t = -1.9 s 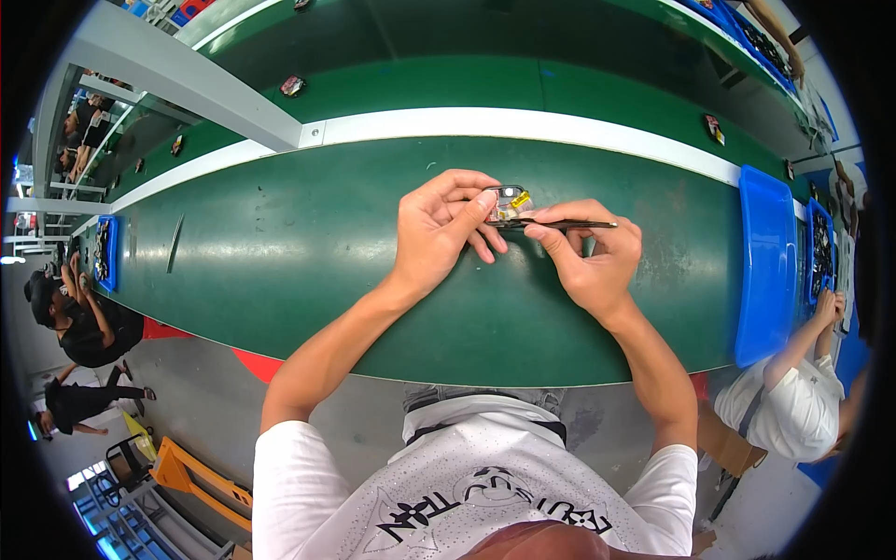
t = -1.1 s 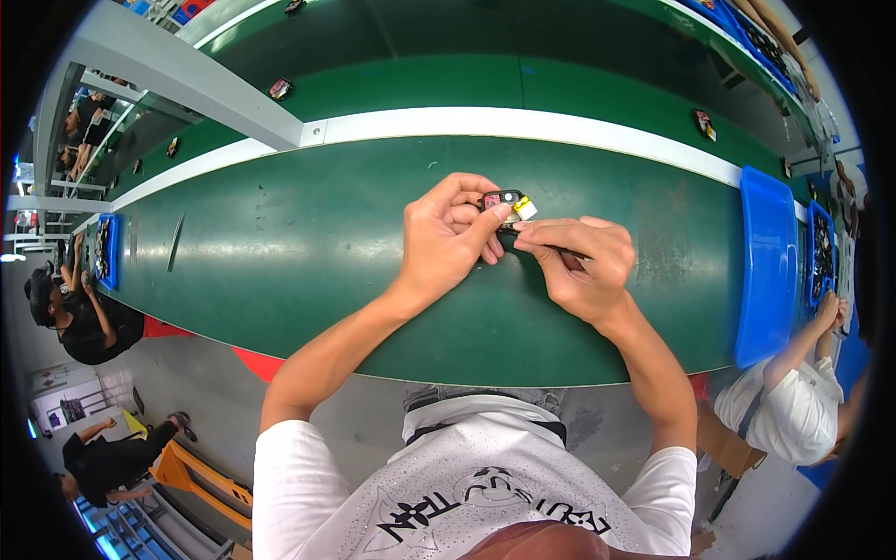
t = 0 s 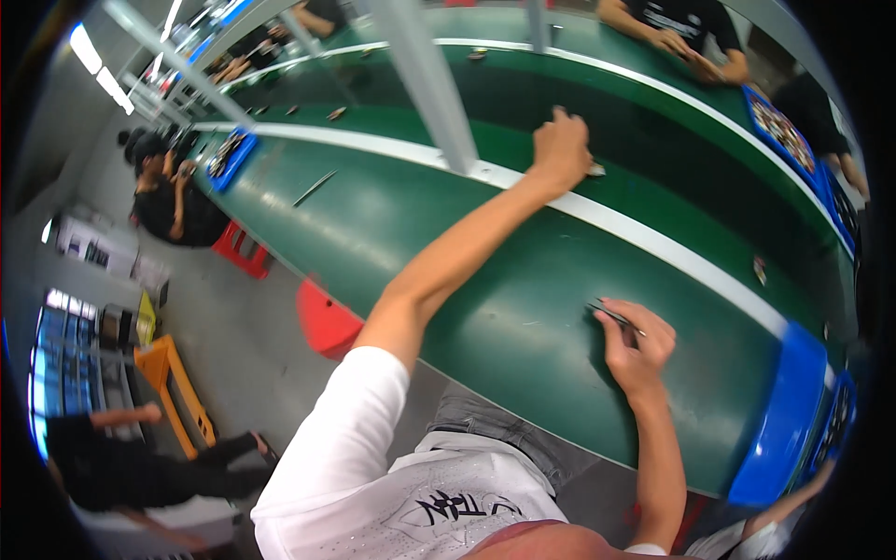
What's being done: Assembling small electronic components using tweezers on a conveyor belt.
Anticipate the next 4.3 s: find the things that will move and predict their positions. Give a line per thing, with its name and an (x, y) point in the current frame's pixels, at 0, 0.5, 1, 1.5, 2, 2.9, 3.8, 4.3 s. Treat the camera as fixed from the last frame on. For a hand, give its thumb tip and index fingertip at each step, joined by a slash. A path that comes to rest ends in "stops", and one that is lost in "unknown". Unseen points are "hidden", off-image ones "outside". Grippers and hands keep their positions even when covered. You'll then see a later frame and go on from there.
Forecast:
black tweezers: (617, 318) (597, 321) (595, 315) (593, 308) (620, 298) (645, 297) (648, 301) (643, 307)
small electronic module with battery: (594, 169) (544, 148) stops
small electronic module with battery: (759, 269) (759, 269) (747, 259) (728, 254) (610, 263) (612, 280) (612, 286) hidden
left hand: (585, 142)/(573, 136) (710, 205)/(707, 200) (740, 245)/(735, 231) (707, 229)/(709, 228) (586, 247)/(582, 247) (597, 277)/(598, 267) (600, 272)/(605, 273) unknown
right hand: (609, 307)/(615, 305) (587, 312)/(595, 312) (588, 311)/(599, 311) (582, 309)/(593, 308) (603, 302)/(612, 301) (626, 295)/(635, 291) (630, 298)/(636, 294) (621, 303)/(629, 299)

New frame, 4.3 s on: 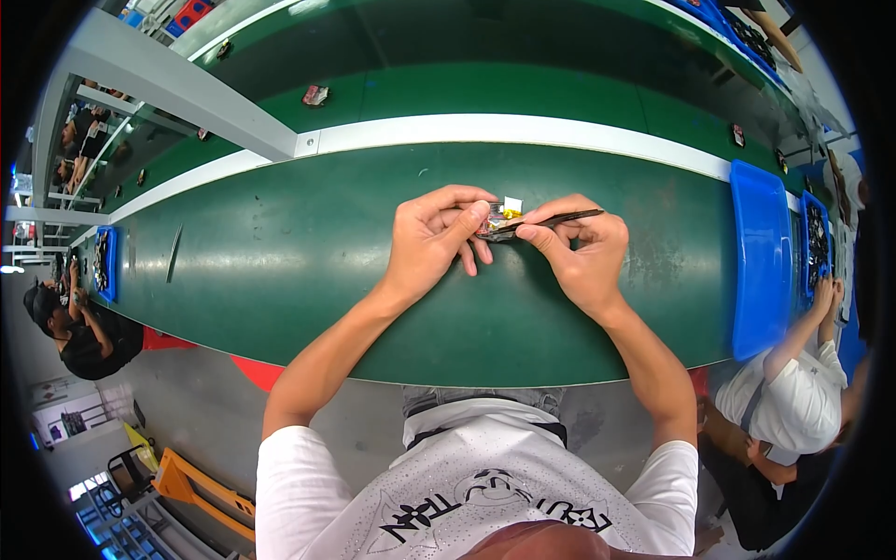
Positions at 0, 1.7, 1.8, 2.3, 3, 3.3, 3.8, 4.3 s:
black tweezers: (549, 221) (536, 262) (537, 262) (535, 217) (517, 236) stops
small electronic module with battery: hidden (491, 223) (491, 223) (432, 111) (338, 83) stops
right hand: (521, 226)/(529, 219) (513, 250)/(509, 253) (511, 250)/(509, 252) (508, 223)/(519, 213) (496, 234)/(506, 230) stops

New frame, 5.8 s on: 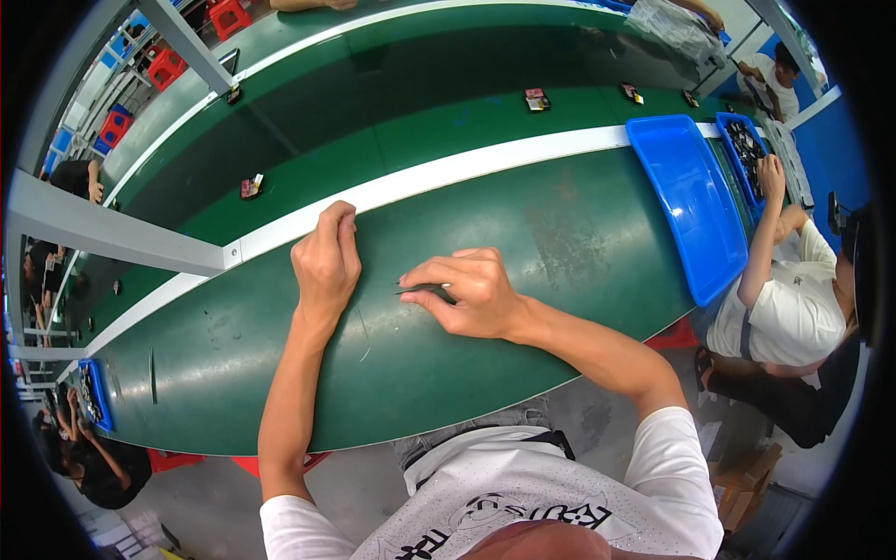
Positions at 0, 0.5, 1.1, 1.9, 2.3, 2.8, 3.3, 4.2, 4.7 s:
black tweezers: (424, 287) (423, 288) (437, 282) (451, 269) (464, 269) (449, 277) (450, 282) (449, 285) (475, 237)
small electronic module with battery: (536, 99) (536, 99) (536, 99) (536, 99) (536, 99) (536, 99) (536, 99) (462, 134) (423, 264)
left hand: (347, 213)/(347, 207) (361, 219)/(354, 230) (358, 218)/(363, 207) (391, 210)/(383, 210) (381, 214)/(385, 203) (365, 198)/(361, 210) (461, 95)/(464, 94) (425, 122)/(424, 120) (403, 243)/(407, 239)
right hand: (410, 295)/(416, 287) (409, 295)/(415, 287) (422, 287)/(425, 281) (438, 274)/(441, 267) (452, 272)/(453, 263) (437, 284)/(441, 274) (434, 287)/(441, 279) (431, 292)/(438, 284) (455, 255)/(459, 242)

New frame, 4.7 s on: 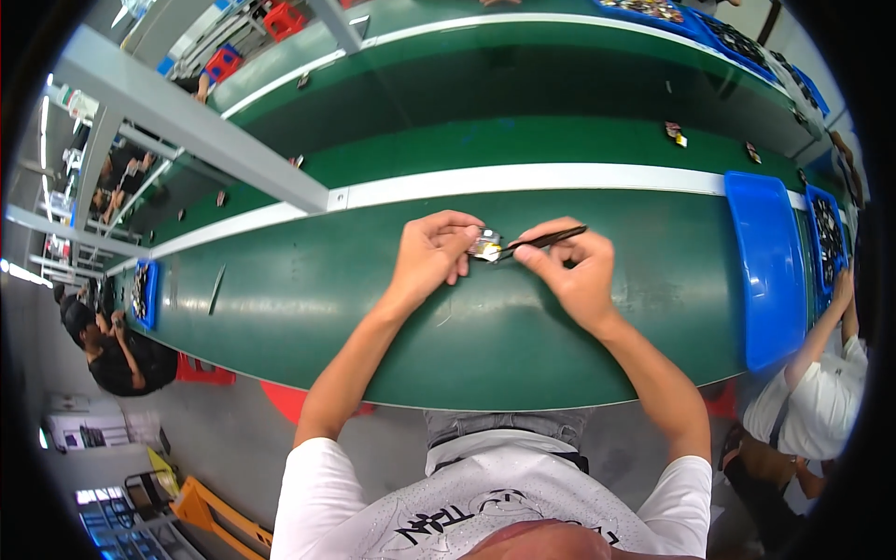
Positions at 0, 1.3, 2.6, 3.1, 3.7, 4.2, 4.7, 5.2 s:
black tweezers: (543, 239) (543, 245) (548, 256) (548, 255) (543, 263) (547, 273) (537, 279) (531, 252)
small electronic module with battery: (486, 245) (491, 246) (496, 251) (495, 252) (496, 250) (500, 254) (499, 257) (435, 135)
left hand: (477, 229)/(482, 228) (489, 249)/(490, 237) (487, 243)/(500, 238) (487, 247)/(497, 237) (487, 247)/(493, 236) (497, 259)/(499, 240) (494, 258)/(496, 246) (429, 128)/(415, 124)
right hand: (521, 251)/(528, 240) (529, 250)/(534, 242) (525, 261)/(532, 252) (524, 260)/(532, 252) (519, 267)/(526, 258) (519, 273)/(524, 269) (515, 275)/(517, 277) (517, 253)/(525, 249)

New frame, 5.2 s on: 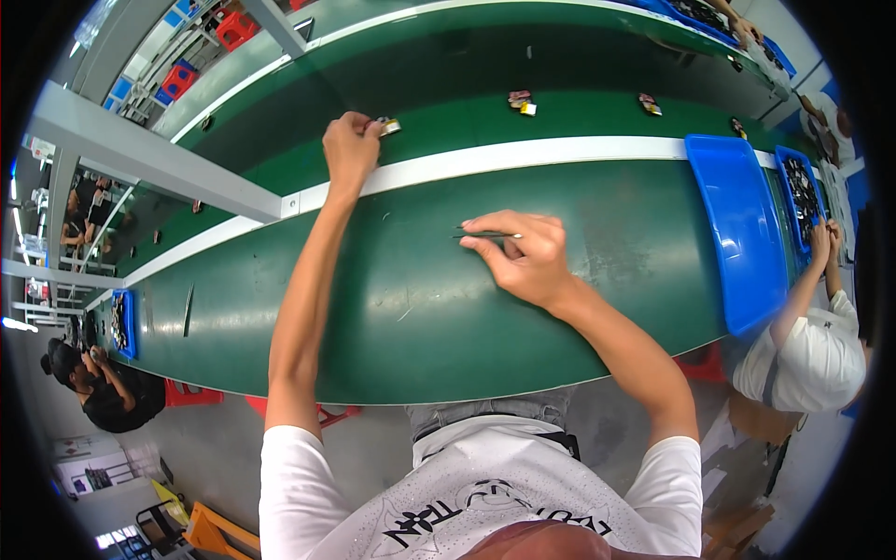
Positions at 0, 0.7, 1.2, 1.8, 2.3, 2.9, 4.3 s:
black tweezers: (487, 234) (485, 246) (491, 246) (523, 226) (518, 230) (520, 226) (516, 237)
small electronic module with battery: (385, 126) (357, 133) stops
small electronic module with battery: (522, 102) (521, 105) (491, 114) (451, 233) stops
left hand: (379, 120)/(365, 117) (514, 92)/(515, 81) (470, 103)/(463, 102) (450, 223)/(453, 215) (462, 234)/(462, 224) (463, 237)/(464, 221) (456, 229)/(467, 223)
right hand: (473, 235)/(480, 231) (473, 247)/(478, 243) (476, 250)/(483, 244) (501, 233)/(507, 227) (500, 237)/(508, 227) (499, 233)/(503, 227) (496, 244)/(502, 234)

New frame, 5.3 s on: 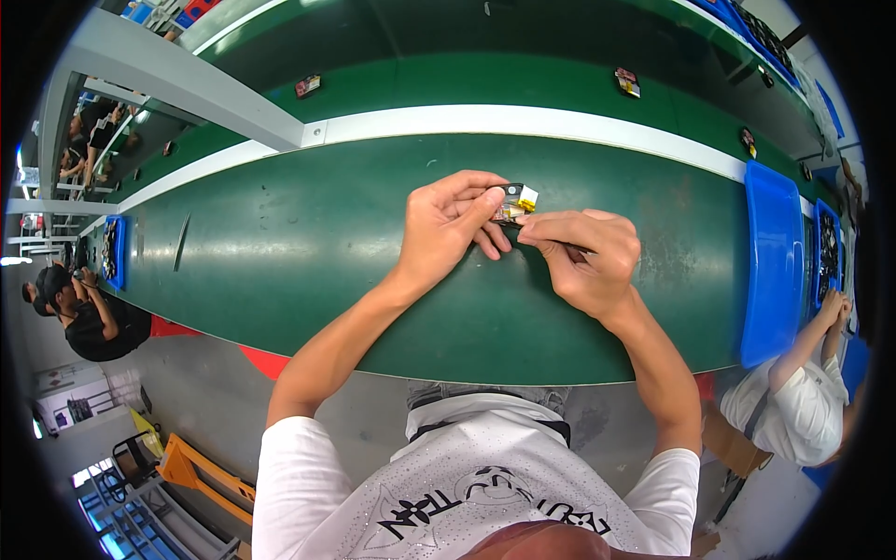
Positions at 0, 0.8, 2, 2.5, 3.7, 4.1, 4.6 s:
black tweezers: (560, 242) (559, 245) (545, 207) (535, 212) (564, 194) (566, 199) (573, 194)
small electronic module with battery: (514, 203) (515, 206) (447, 50) (384, 54) stops
small electronic module with battery: (627, 81) (627, 81) (627, 81) (585, 70) (509, 195) (511, 200) (520, 202)
left hand: (499, 192)/(507, 184) (500, 193)/(510, 186) (420, 57)/(412, 56) (562, 49)/(563, 40) (483, 177)/(484, 173) (495, 194)/(494, 186) (502, 198)/(500, 185)
right hand: (533, 228)/(533, 233) (531, 230)/(531, 235) (526, 209)/(537, 206) (520, 211)/(529, 208) (543, 198)/(550, 193) (544, 204)/(553, 198) (550, 198)/(552, 192)

